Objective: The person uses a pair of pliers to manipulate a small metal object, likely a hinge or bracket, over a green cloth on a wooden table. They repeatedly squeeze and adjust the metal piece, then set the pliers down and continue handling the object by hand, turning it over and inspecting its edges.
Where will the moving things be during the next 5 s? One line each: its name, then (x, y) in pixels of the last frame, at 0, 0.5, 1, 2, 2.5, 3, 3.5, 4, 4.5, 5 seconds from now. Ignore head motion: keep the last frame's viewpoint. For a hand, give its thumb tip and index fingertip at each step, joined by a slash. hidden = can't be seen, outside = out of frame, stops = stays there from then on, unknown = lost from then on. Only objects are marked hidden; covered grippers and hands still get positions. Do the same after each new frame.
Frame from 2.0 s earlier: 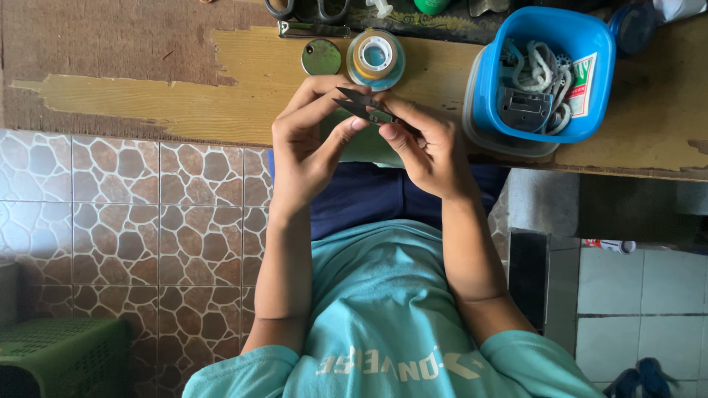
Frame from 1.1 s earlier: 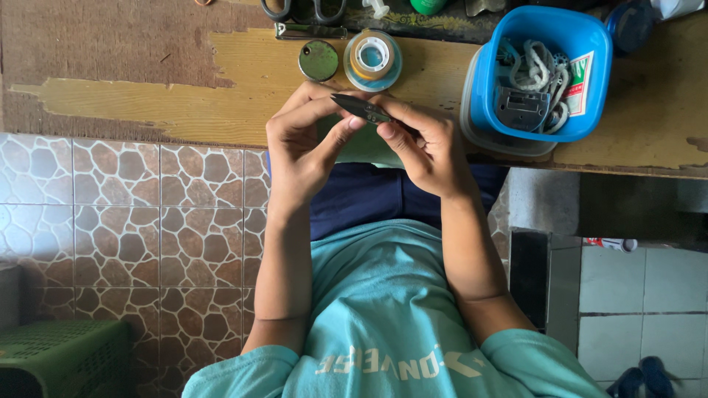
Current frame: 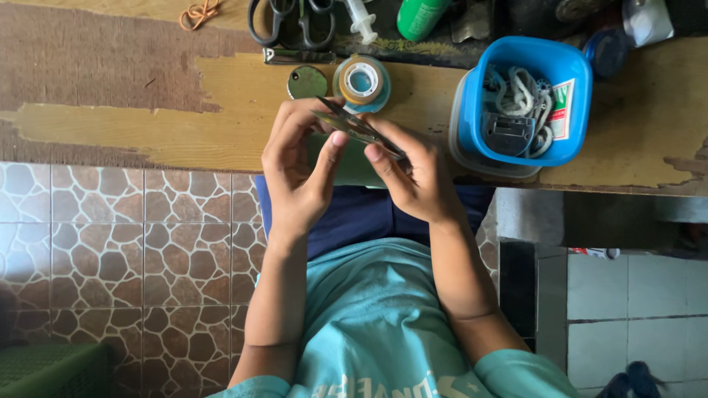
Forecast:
metal thread snips: (360, 129) (349, 127) (337, 114) (336, 113) (347, 116) (386, 83) (395, 82) (367, 86) (382, 91) (380, 96)
left hand: (346, 134)/(335, 118) (318, 124)/(312, 97) (331, 128)/(336, 120) (343, 133)/(335, 104) (362, 123)/(351, 101) (384, 95)/(385, 72) (383, 101)/(393, 72) (365, 99)/(379, 66) (379, 108)/(385, 92) (370, 106)/(376, 98)
right hand: (369, 147)/(365, 114) (371, 148)/(357, 118) (370, 150)/(359, 134) (350, 171)/(346, 138) (360, 169)/(356, 138) (367, 160)/(369, 159) (386, 133)/(382, 130) (367, 143)/(373, 133) (366, 149)/(377, 127) (366, 154)/(376, 136)

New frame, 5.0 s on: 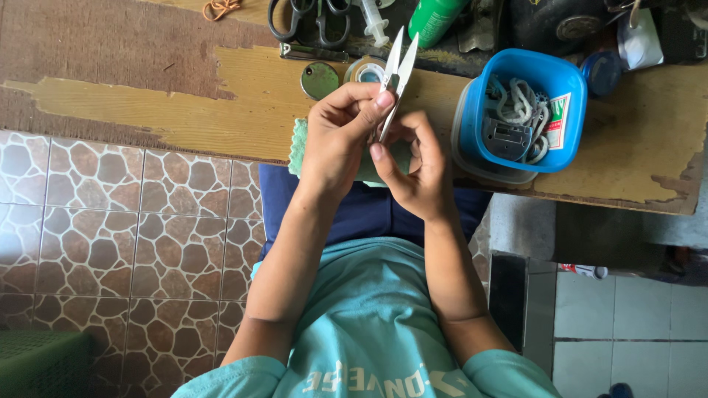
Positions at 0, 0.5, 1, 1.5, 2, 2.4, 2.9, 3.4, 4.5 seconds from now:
metal thread snips: (392, 93) (394, 90) (394, 92) (406, 88) (384, 91) (384, 92) (383, 93) (376, 90) (373, 92)
left hand: (382, 101)/(388, 95) (382, 102)/(388, 94) (389, 103)/(397, 98) (384, 97)/(403, 89) (390, 105)/(404, 88) (388, 106)/(406, 91) (386, 105)/(403, 91) (377, 97)/(391, 63) (369, 99)/(390, 75)
right hand: (374, 147)/(385, 131) (384, 146)/(386, 119) (390, 140)/(392, 119) (402, 137)/(395, 132) (383, 143)/(381, 119) (382, 145)/(384, 111) (381, 142)/(384, 114) (376, 139)/(383, 133) (374, 142)/(380, 103)

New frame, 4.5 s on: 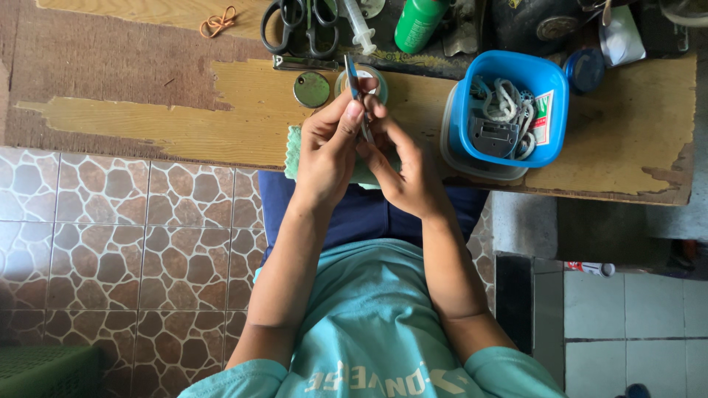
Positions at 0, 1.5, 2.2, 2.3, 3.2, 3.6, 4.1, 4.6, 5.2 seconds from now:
left hand: (354, 108)/(374, 85) (356, 105)/(371, 82) (351, 102)/(372, 85) (347, 101)/(368, 80) (341, 100)/(355, 76) (343, 101)/(356, 80) (345, 102)/(358, 83) (339, 100)/(353, 73) (327, 97)/(348, 78)
right hand: (363, 148)/(366, 112) (367, 141)/(371, 135) (366, 144)/(371, 136) (367, 142)/(370, 134) (367, 142)/(366, 125) stops

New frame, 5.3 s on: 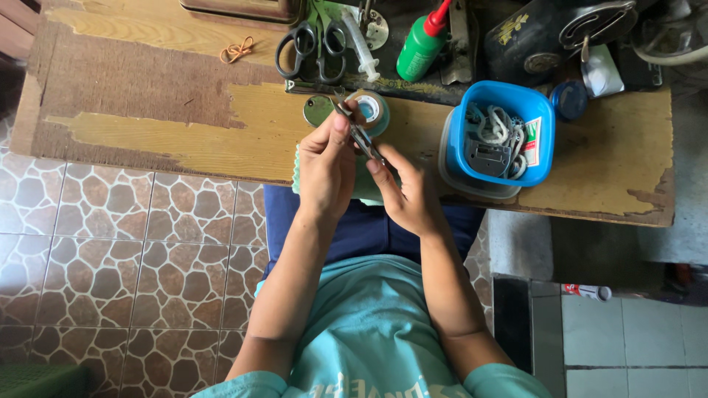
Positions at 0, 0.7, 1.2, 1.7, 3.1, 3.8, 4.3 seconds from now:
right hand: (370, 162)/(365, 146) (370, 161)/(361, 144) (367, 164)/(367, 145) (371, 164)/(364, 148) (369, 172)/(377, 178) (365, 170)/(379, 178) (379, 164)/(382, 173)

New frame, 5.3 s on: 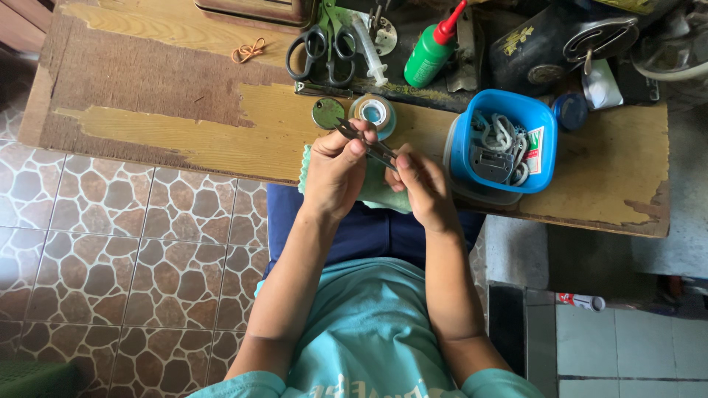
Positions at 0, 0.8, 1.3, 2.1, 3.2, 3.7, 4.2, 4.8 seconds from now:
metal thread snips: (371, 145) (369, 146) (368, 143) (370, 131) (384, 141) (378, 131) (386, 135) (386, 139)
left hand: (360, 146)/(363, 127) (354, 140)/(361, 128) (353, 137)/(361, 126) (352, 126)/(368, 102) (385, 140)/(388, 130) (385, 137)/(383, 116) (384, 144)/(387, 111) (385, 148)/(392, 125)
right hand: (403, 158)/(399, 175) (400, 160)/(393, 172) (397, 161)/(389, 170) (397, 159)/(393, 170) (397, 158)/(400, 140) (401, 159)/(394, 143) (385, 167)/(392, 129) (384, 169)/(387, 136)

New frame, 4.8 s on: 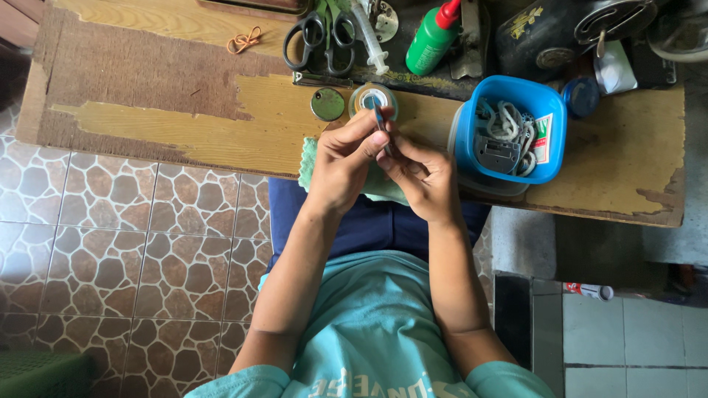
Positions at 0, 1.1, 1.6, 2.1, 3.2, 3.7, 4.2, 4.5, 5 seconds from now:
left hand: (382, 139)/(390, 114) (382, 136)/(390, 115) (376, 136)/(383, 112) (380, 131)/(390, 112) (370, 120)/(383, 94) (361, 118)/(380, 96) (370, 126)/(382, 109) stops
right hand: (382, 160)/(385, 126) (384, 160)/(388, 125) (379, 159)/(383, 121) (378, 156)/(383, 123) (374, 169)/(387, 123) (373, 169)/(379, 133) stops

